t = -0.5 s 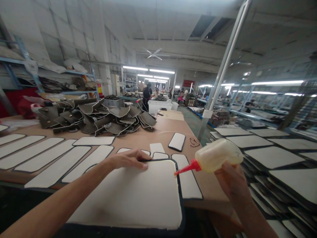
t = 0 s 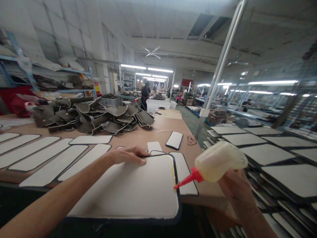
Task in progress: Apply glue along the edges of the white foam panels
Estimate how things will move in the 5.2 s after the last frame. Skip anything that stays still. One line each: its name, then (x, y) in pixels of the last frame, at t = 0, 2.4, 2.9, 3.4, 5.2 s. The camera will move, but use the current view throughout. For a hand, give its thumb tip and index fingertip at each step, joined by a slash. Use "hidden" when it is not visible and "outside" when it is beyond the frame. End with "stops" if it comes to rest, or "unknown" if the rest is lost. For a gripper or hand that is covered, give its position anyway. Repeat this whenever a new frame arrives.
large white foam panel with dark border: (130, 188) (142, 189) (136, 187) (136, 181) (145, 178)
glue squeeze bottle with red nozzle: (218, 161) hidden hidden (196, 181) (191, 152)
left hand: (149, 164)/(155, 166) (146, 158)/(149, 160) (144, 152)/(144, 156) (140, 146)/(139, 150) (147, 152)/(151, 144)

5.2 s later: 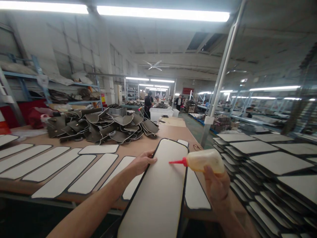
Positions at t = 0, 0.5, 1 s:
large white foam panel with dark border: (159, 188) (157, 186) (154, 184)
glue squeeze bottle with red nozzle: (204, 161) (196, 161) (192, 175)
right hand: (206, 165)/(208, 160) (195, 167)/(200, 158) (195, 176)/(195, 173)

